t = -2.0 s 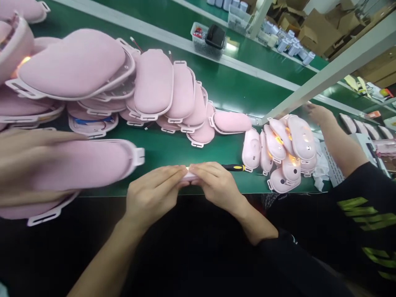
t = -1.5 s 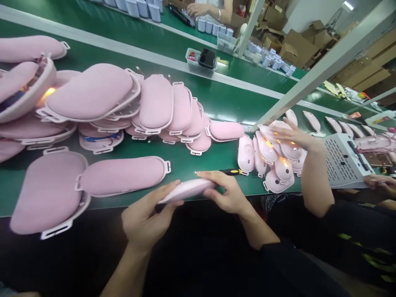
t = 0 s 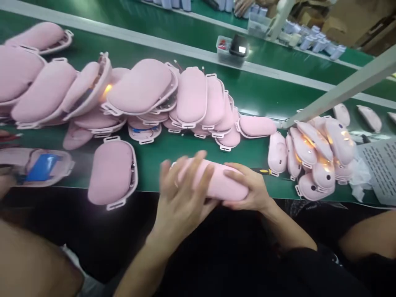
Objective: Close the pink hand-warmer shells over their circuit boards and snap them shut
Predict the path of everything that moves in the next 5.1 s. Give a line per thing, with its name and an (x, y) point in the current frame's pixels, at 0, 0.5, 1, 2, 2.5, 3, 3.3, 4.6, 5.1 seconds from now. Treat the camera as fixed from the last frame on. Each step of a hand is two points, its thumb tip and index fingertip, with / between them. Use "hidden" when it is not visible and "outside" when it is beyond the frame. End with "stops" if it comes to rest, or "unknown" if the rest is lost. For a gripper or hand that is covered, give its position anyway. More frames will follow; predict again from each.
pink hand-warmer shell: (212, 181) (193, 184) (193, 189) (210, 177) (211, 170) (213, 175) (220, 175) (205, 174) (364, 123)
pink hand-warmer shell: (113, 172) (113, 172) (113, 172) (113, 172) (113, 172) (113, 172) (113, 172) (113, 172) (148, 205)
left hand: (215, 194)/(208, 166) (175, 190)/(157, 160) (182, 197)/(200, 158) (197, 183)/(199, 168) (193, 176)/(197, 168) (183, 175)/(182, 165) (207, 176)/(213, 164) (192, 177)/(197, 172) unknown
right hand: (214, 205)/(215, 170) (210, 210)/(201, 178) (219, 201)/(204, 181) (223, 184)/(210, 173) (229, 171)/(224, 164) (214, 184)/(211, 154) (215, 193)/(215, 167) (212, 182)/(207, 173) (369, 141)/(369, 130)

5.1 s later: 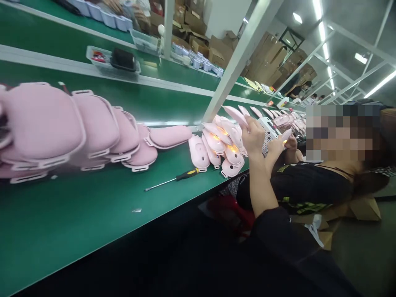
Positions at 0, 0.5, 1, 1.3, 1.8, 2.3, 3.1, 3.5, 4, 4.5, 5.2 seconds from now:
pink hand-warmer shell: (237, 116) (230, 125) (230, 125) (230, 125) (230, 125) (230, 125) (230, 125) (230, 125) (230, 125) (230, 125) hidden
pink hand-warmer shell: outside (104, 296) (134, 216) (131, 215) (127, 217) (125, 218) (133, 211) (151, 194) (126, 204) (147, 176) (182, 174)
right hand: (242, 126)/(241, 120) (140, 293)/(76, 257) (146, 225)/(123, 203) (146, 224)/(122, 203) (150, 222)/(126, 202) (151, 225)/(127, 203) (133, 214)/(122, 208) (171, 197)/(161, 187) (139, 204)/(133, 198) (158, 202)/(147, 170) (193, 186)/(190, 175)

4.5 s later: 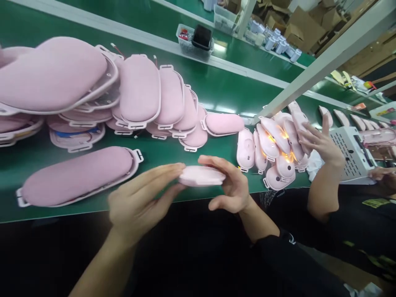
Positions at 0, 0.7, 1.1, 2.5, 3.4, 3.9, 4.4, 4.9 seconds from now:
pink hand-warmer shell: (202, 176) (226, 181) (305, 135) (283, 133) stops
pink hand-warmer shell: hidden (129, 146) hidden (80, 211) (98, 201) (112, 203) (149, 172) (152, 174)
left hand: (184, 181)/(183, 167) (205, 183)/(214, 175) unknown
right hand: (201, 201)/(200, 161) (235, 190)/(236, 178) (306, 142)/(310, 139) (118, 230)/(92, 183) (137, 225)/(115, 188) (122, 216)/(106, 178) (188, 173)/(173, 161) (177, 175)/(168, 161)

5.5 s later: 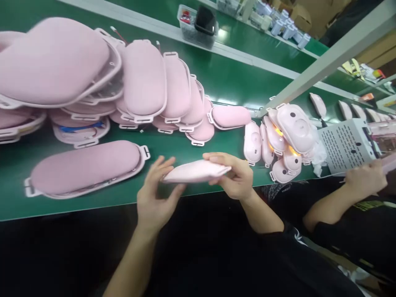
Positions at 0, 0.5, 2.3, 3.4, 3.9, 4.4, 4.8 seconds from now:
pink hand-warmer shell: (87, 169) (87, 169) hidden (156, 187) (161, 204) (137, 196) (137, 187)
pink hand-warmer shell: (195, 172) (159, 183) (294, 134) (293, 126) stops
left hand: (179, 183)/(168, 164) (129, 203)/(125, 185) unknown
right hand: (204, 186)/(204, 162) (166, 192)/(158, 172) (256, 166)/(273, 134) (174, 212)/(153, 172) (156, 202)/(141, 177) (179, 190)/(166, 172) (172, 183)/(158, 171)

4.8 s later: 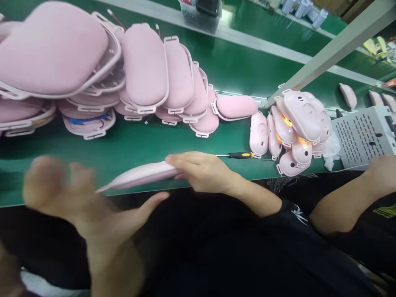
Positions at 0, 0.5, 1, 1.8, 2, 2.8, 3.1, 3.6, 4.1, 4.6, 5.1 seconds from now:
pink hand-warmer shell: (142, 176) (184, 181) (202, 169) (169, 169) (168, 169) (134, 225) (163, 231) (167, 241) (186, 237) (183, 239) (181, 240)
black and yellow screwdriver: (229, 155) (229, 155) (229, 155) (229, 155) (229, 155) (229, 155) (220, 185) (204, 225) (213, 224) (217, 235) (215, 232)
left hand: (161, 178)/(133, 161) (174, 184)/(162, 172) (198, 176)/(194, 163) (163, 179)/(151, 165) (162, 173)/(156, 165) (133, 235)/(120, 189) (163, 224)/(146, 211) (172, 231)/(145, 226) (195, 230)/(175, 213) (191, 227)/(171, 217) (188, 228)/(170, 218)
right hand: (176, 172)/(162, 161) (188, 191)/(180, 171) (202, 188)/(199, 174) (180, 171)/(169, 165) (179, 168)/(168, 167) (188, 236)/(179, 207) (223, 185)/(221, 180) (215, 232)/(210, 227) (217, 231)/(215, 231) (219, 242)/(221, 240) (223, 238)/(216, 236)

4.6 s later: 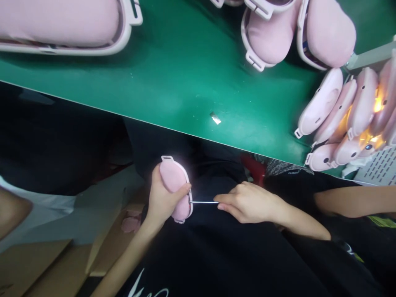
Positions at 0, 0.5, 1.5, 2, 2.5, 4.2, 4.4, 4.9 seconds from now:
pink hand-warmer shell: (176, 189) (173, 189) (173, 189) (175, 188) (175, 188) (213, 162) (215, 155) (221, 142)
black and yellow screwdriver: (220, 203) (220, 201) (217, 203) (221, 198) (218, 199) (281, 121) stops
left hand: (187, 181)/(166, 163) (184, 181)/(164, 163) (186, 181)/(165, 164) (186, 180)/(166, 163) (186, 181)/(165, 164) (202, 179)/(204, 159) (199, 167)/(219, 152) (220, 133)/(221, 101)
right hand: (217, 207)/(216, 204) (223, 206)/(214, 200) (215, 208)/(209, 202) (227, 203)/(216, 198) (220, 203)/(210, 198) (224, 177)/(220, 158) (225, 171)/(221, 148) (226, 168)/(216, 138)

